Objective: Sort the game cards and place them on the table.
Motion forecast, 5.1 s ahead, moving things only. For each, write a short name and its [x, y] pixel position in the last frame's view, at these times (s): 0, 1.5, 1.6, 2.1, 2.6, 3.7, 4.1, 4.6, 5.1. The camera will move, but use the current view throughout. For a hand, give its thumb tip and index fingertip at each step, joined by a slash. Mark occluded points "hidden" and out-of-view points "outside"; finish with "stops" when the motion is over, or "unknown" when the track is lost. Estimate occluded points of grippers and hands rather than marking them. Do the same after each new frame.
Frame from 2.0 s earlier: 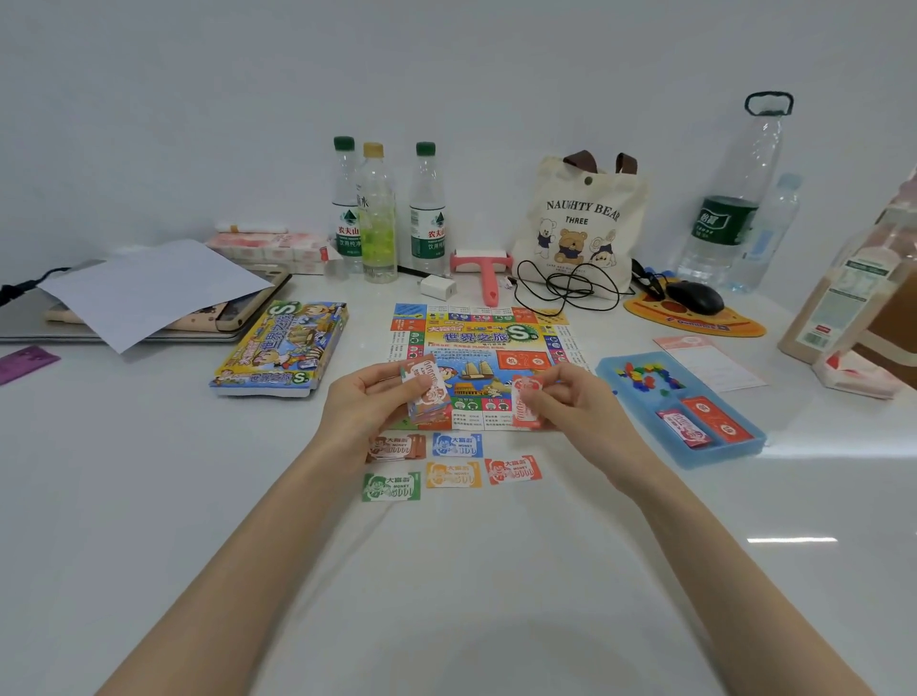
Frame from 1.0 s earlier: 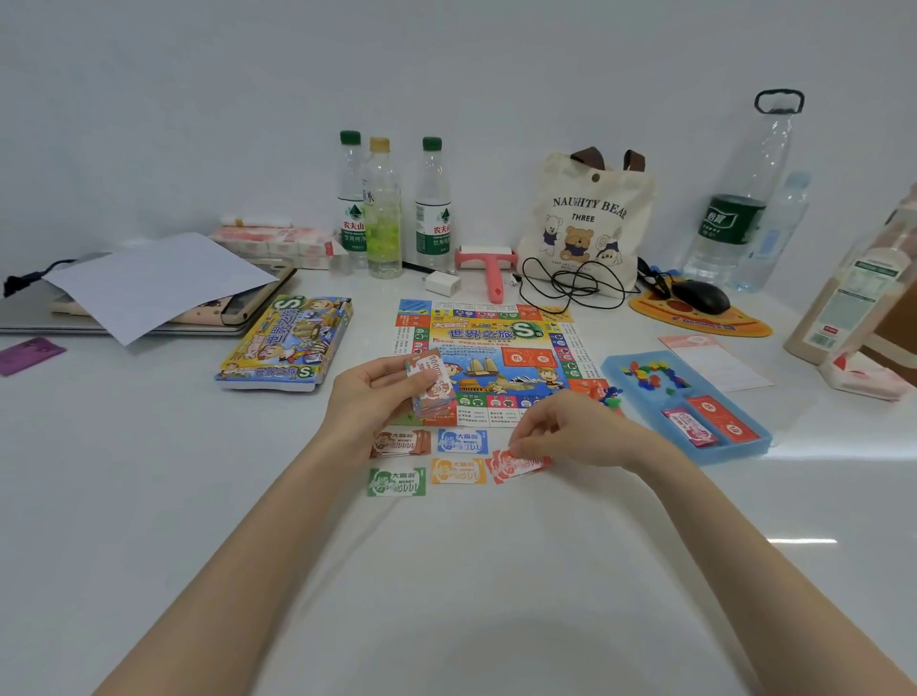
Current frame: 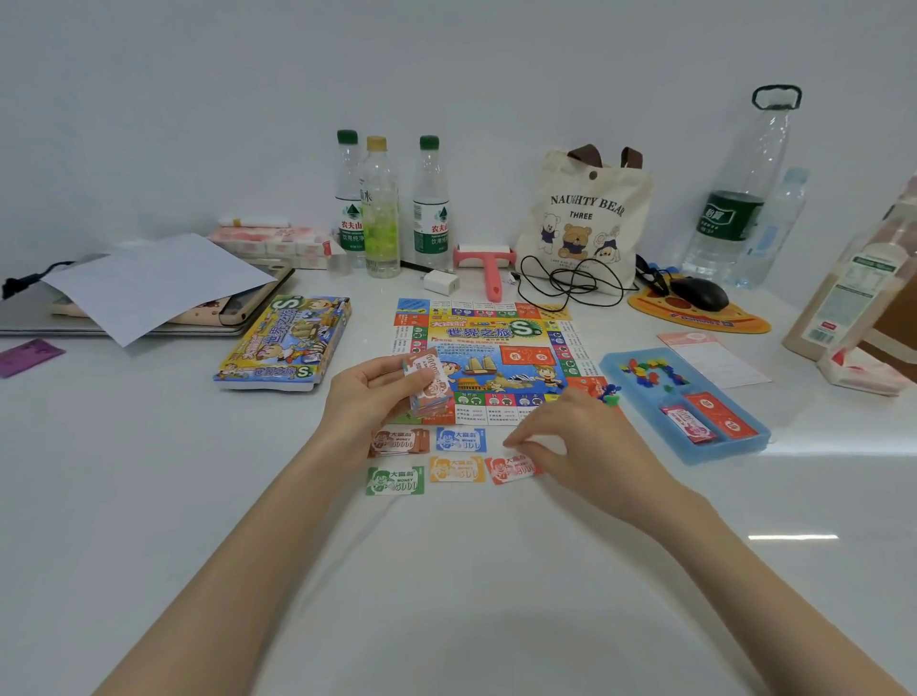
stack of colorful game cards: [428, 383] [428, 382] [428, 382] [428, 381] [438, 388] [443, 375] [439, 376] [433, 372] [419, 353]
red game money card: [512, 468] [506, 463] [505, 459] [503, 438] stops
brown game money card: [428, 376] [428, 375] [428, 375] [428, 374] [441, 381] [480, 385] [472, 381] [454, 364] [446, 330]
blue game money card: hidden hidden hidden hidden hidden [448, 371] [442, 367] [431, 357] [416, 341]
left hand: [433, 375]/[425, 363] [432, 374]/[422, 362] [432, 374]/[422, 362] [430, 371]/[421, 360] [445, 379]/[438, 365] [448, 370]/[434, 346] [448, 370]/[436, 342] [438, 367]/[425, 343] [420, 349]/[411, 336]
right hand: [515, 443]/[500, 440] [526, 462]/[534, 480] [528, 459]/[536, 477] [519, 447]/[524, 461] [458, 398]/[459, 397] [496, 383]/[496, 398] [498, 367]/[504, 382] [465, 349]/[466, 353] [453, 332]/[458, 332]

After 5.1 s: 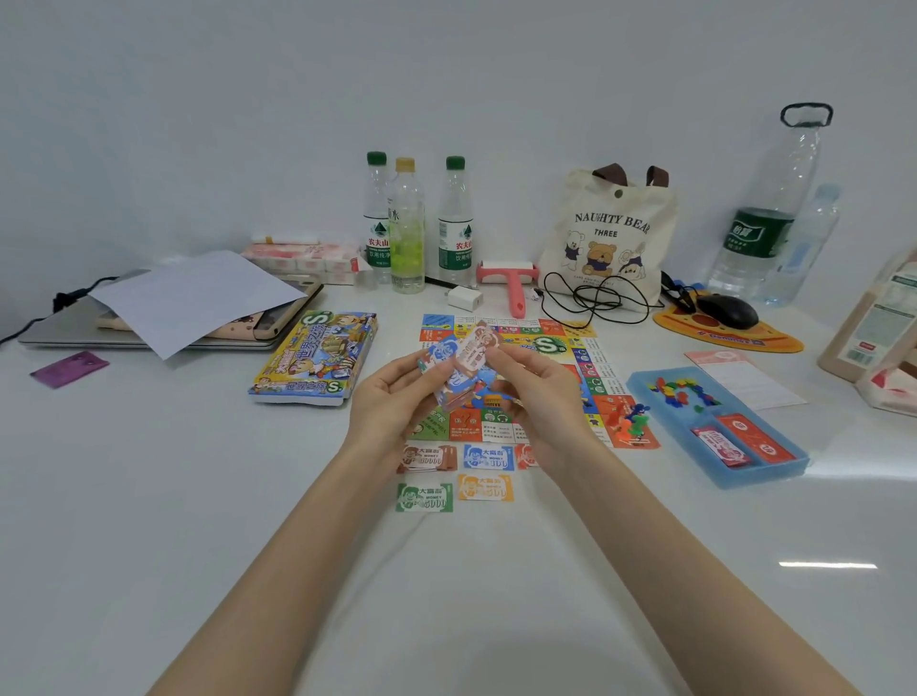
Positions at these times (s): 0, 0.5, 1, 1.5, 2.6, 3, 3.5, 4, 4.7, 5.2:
stack of colorful game cards: [449, 370] [389, 360] [388, 357] [392, 357] [443, 381] [437, 382] [424, 375] [425, 375] [455, 390] [462, 393]
brown game money card: [476, 349] [438, 440] [425, 457] stops
blue game money card: [446, 359] [388, 352] [387, 349] [391, 348] [486, 371] [500, 443] [488, 453] stops
brown game money card: hidden hidden hidden hidden [443, 375] [438, 376] [424, 369] [425, 369] [460, 382] [475, 382]
left hand: [450, 367]/[440, 353] [386, 354]/[364, 343] [385, 350]/[362, 339] [390, 351]/[374, 340] [445, 370]/[435, 354] [440, 374]/[433, 359] [423, 367]/[417, 353] [424, 366]/[416, 353] [463, 380]/[453, 365] [470, 383]/[456, 367]
right hand: [483, 351]/[487, 350] [430, 426]/[432, 422] [418, 439]/[416, 434] [440, 368]/[433, 369] [500, 374]/[499, 371] [511, 437]/[512, 429] [494, 434]/[487, 431] [493, 449]/[489, 443] [466, 397]/[479, 390] [481, 392]/[482, 397]

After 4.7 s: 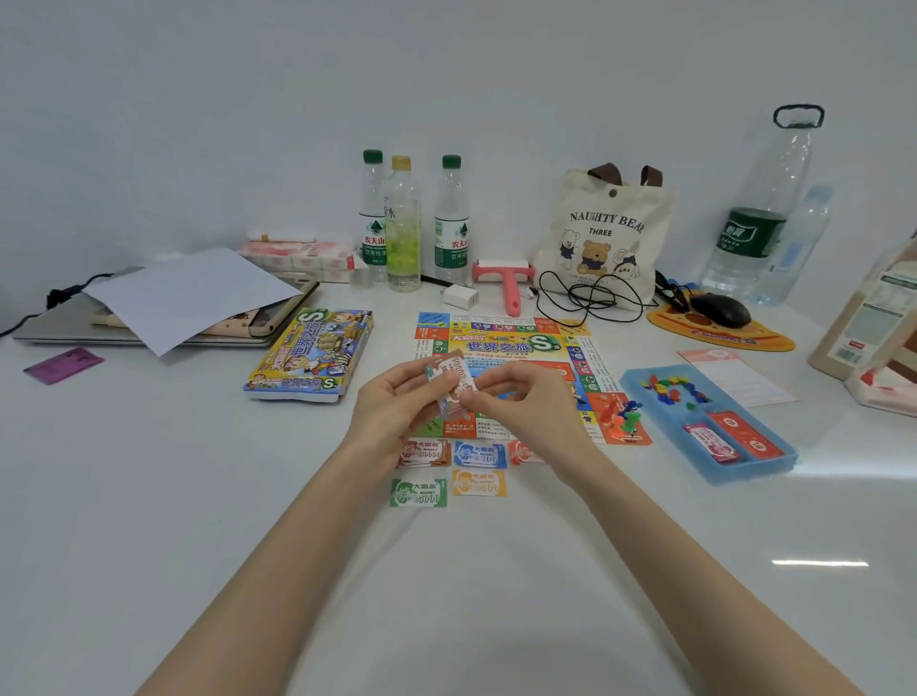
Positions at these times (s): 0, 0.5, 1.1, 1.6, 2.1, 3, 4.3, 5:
stack of colorful game cards: [450, 386] [456, 390] [462, 394] [460, 383] [467, 393] [440, 375] [391, 359] [398, 361]
brown game money card: [454, 379] [470, 378] [480, 399] [488, 382] [508, 407] [539, 478] [413, 454] [411, 453]
green game money card: hidden hidden [459, 384] [457, 376] [469, 390] [441, 371] [392, 352] [399, 354]
left hand: [457, 376]/[447, 361] [465, 380]/[451, 364] [473, 393]/[463, 369] [470, 376]/[455, 357] [474, 389]/[464, 368] [443, 370]/[430, 353] [392, 353]/[384, 342] [400, 354]/[383, 341]
right hand: [461, 394]/[473, 387] [475, 388]/[477, 393] [495, 382]/[496, 383] [509, 380]/[513, 383] [521, 393]/[524, 391] [544, 457]/[551, 456] [433, 430]/[436, 428] [452, 472]/[410, 476]

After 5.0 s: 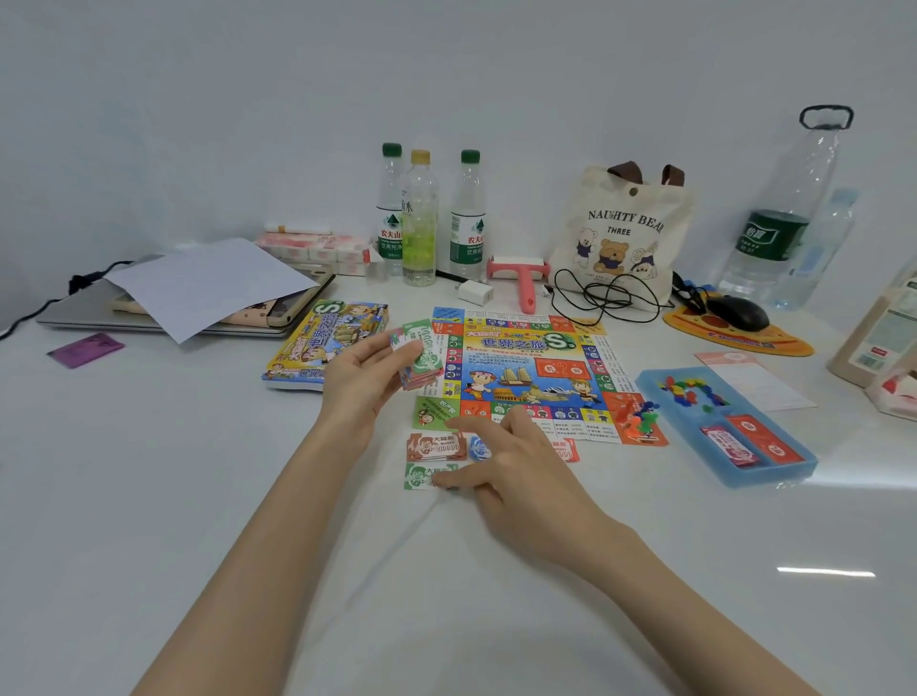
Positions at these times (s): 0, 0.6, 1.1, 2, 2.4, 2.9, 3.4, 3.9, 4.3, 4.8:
stack of colorful game cards: [417, 354] [474, 397] [465, 394] [423, 372] [421, 372] [429, 376] [471, 402] [469, 390] [435, 367] [402, 354]
green game money card: [418, 347] [480, 392] [495, 387] [438, 456] [430, 474] stops
brown game money card: hidden hidden [464, 389] [424, 368] [420, 367] [429, 372] [475, 397] [488, 385] [491, 376] [441, 431]
blue game money card: hidden hidden hidden hidden hidden hidden hidden [468, 383] [435, 363] [402, 349]
left hand: [420, 347]/[402, 333] [489, 397]/[480, 367] [478, 391]/[473, 364] [431, 367]/[423, 345] [429, 365]/[420, 346] [438, 370]/[428, 349] [488, 396]/[478, 371] [481, 386]/[472, 361] [438, 360]/[426, 342] [410, 348]/[391, 331]
right hand: [470, 466]/[427, 468] [502, 372]/[497, 367] [514, 370]/[516, 373] [460, 445]/[459, 444] [452, 453]/[456, 456] [473, 412]/[468, 412] [489, 377]/[494, 382] [490, 381]/[493, 381] [499, 376]/[489, 390] [440, 418]/[438, 417]

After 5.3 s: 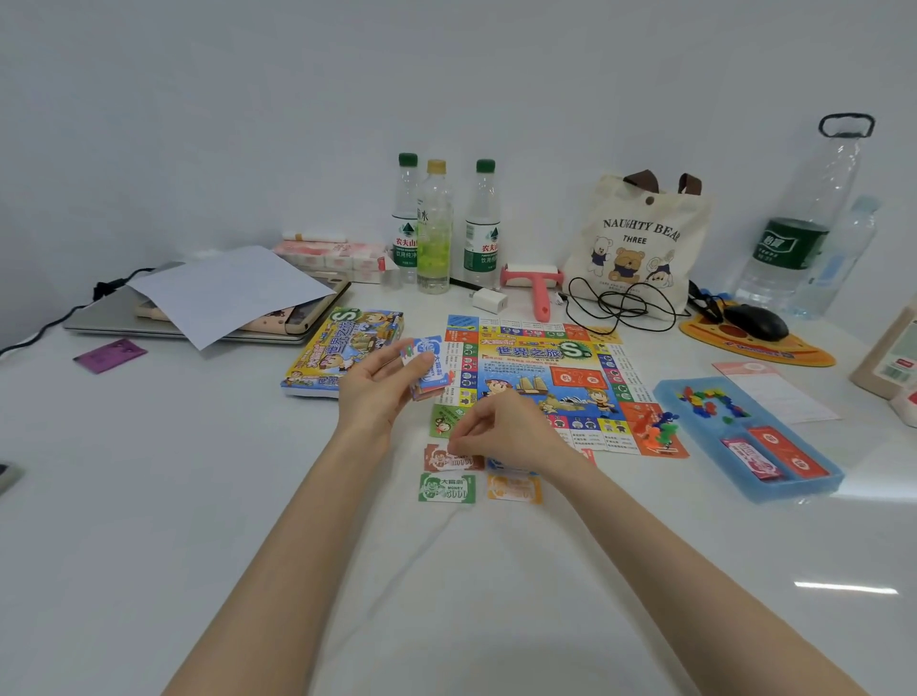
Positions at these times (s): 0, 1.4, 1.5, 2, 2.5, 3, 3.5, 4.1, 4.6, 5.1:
stack of colorful game cards: [424, 366] [471, 383] [474, 384] [463, 382] [462, 382] [456, 382] [457, 381] [452, 377] [450, 375] [465, 379]
blue game money card: [424, 359] [498, 372] [509, 372] [531, 395] [530, 393] [518, 441] [512, 457] stops
red game money card: hidden [474, 380] [479, 378] [469, 378] [468, 378] [463, 378] [463, 377] [458, 373] [455, 370] [469, 374]
left hand: [433, 359]/[415, 342] [481, 375]/[467, 357] [480, 375]/[465, 357] [465, 373]/[452, 356] [465, 375]/[452, 357] [458, 375]/[446, 356] [459, 374]/[446, 357] [454, 372]/[442, 354] [453, 369]/[436, 351] [467, 372]/[457, 356]
right hand: [447, 448]/[450, 444] [501, 380]/[495, 398] [506, 379]/[501, 394] [539, 402]/[539, 427] [545, 391]/[536, 397] [528, 421]/[517, 424] [521, 442]/[518, 444] [473, 448]/[471, 428] [457, 451]/[455, 436] [510, 386]/[500, 387]

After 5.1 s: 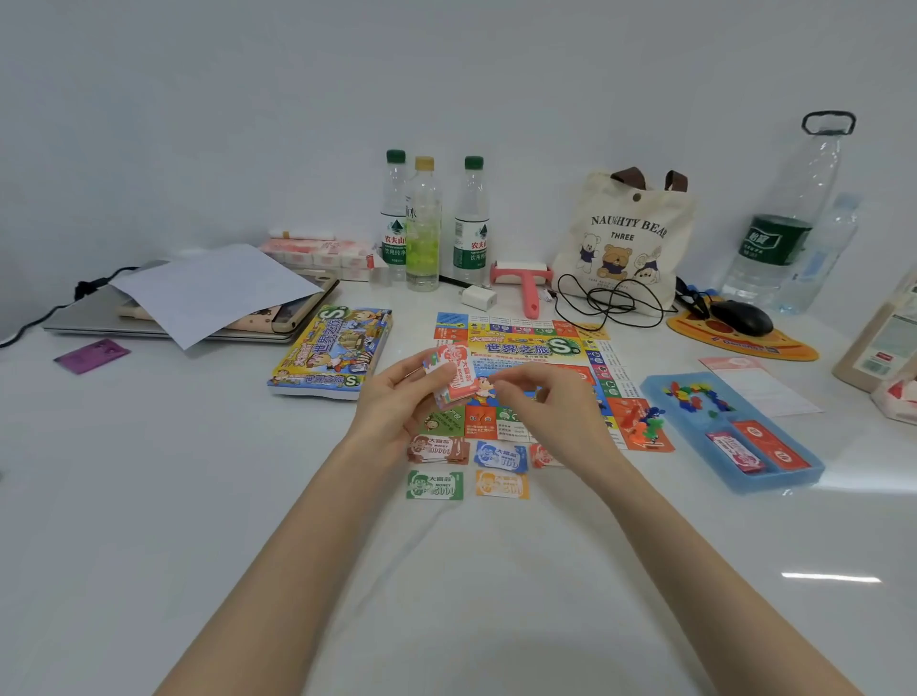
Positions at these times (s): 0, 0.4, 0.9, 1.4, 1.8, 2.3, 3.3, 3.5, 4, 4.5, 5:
stack of colorful game cards: [453, 376] [479, 389] [500, 404] [495, 397] [494, 396] [506, 408] [501, 408] [500, 408] [506, 409] [518, 417] [520, 429]
red game money card: [457, 372] [491, 382] [533, 383] [566, 442] [562, 457] stops
purple game money card: hidden hidden [507, 399] [503, 391] [502, 389] [519, 401] [562, 473] [563, 487] stops
pink game money card: hidden hidden hidden hidden hidden hidden [510, 404] [509, 404] [515, 404] [554, 409] [550, 436]
left hand: [454, 369]/[445, 354] [486, 380]/[477, 364] [506, 399]/[493, 377] [496, 393]/[481, 371] [495, 394]/[480, 372] [511, 402]/[496, 382] [504, 403]/[491, 383] [502, 403]/[490, 383] [508, 403]/[496, 382] [532, 410]/[517, 385] [542, 415]/[530, 393]
right hand: [497, 383]/[487, 383] [497, 388]/[505, 393] [540, 390]/[534, 387] [567, 424]/[567, 425] [564, 436]/[563, 435] [531, 411]/[533, 411] [569, 456]/[561, 453] [567, 469]/[567, 467] [562, 441]/[561, 437] [554, 423]/[554, 426] [558, 451]/[556, 459]

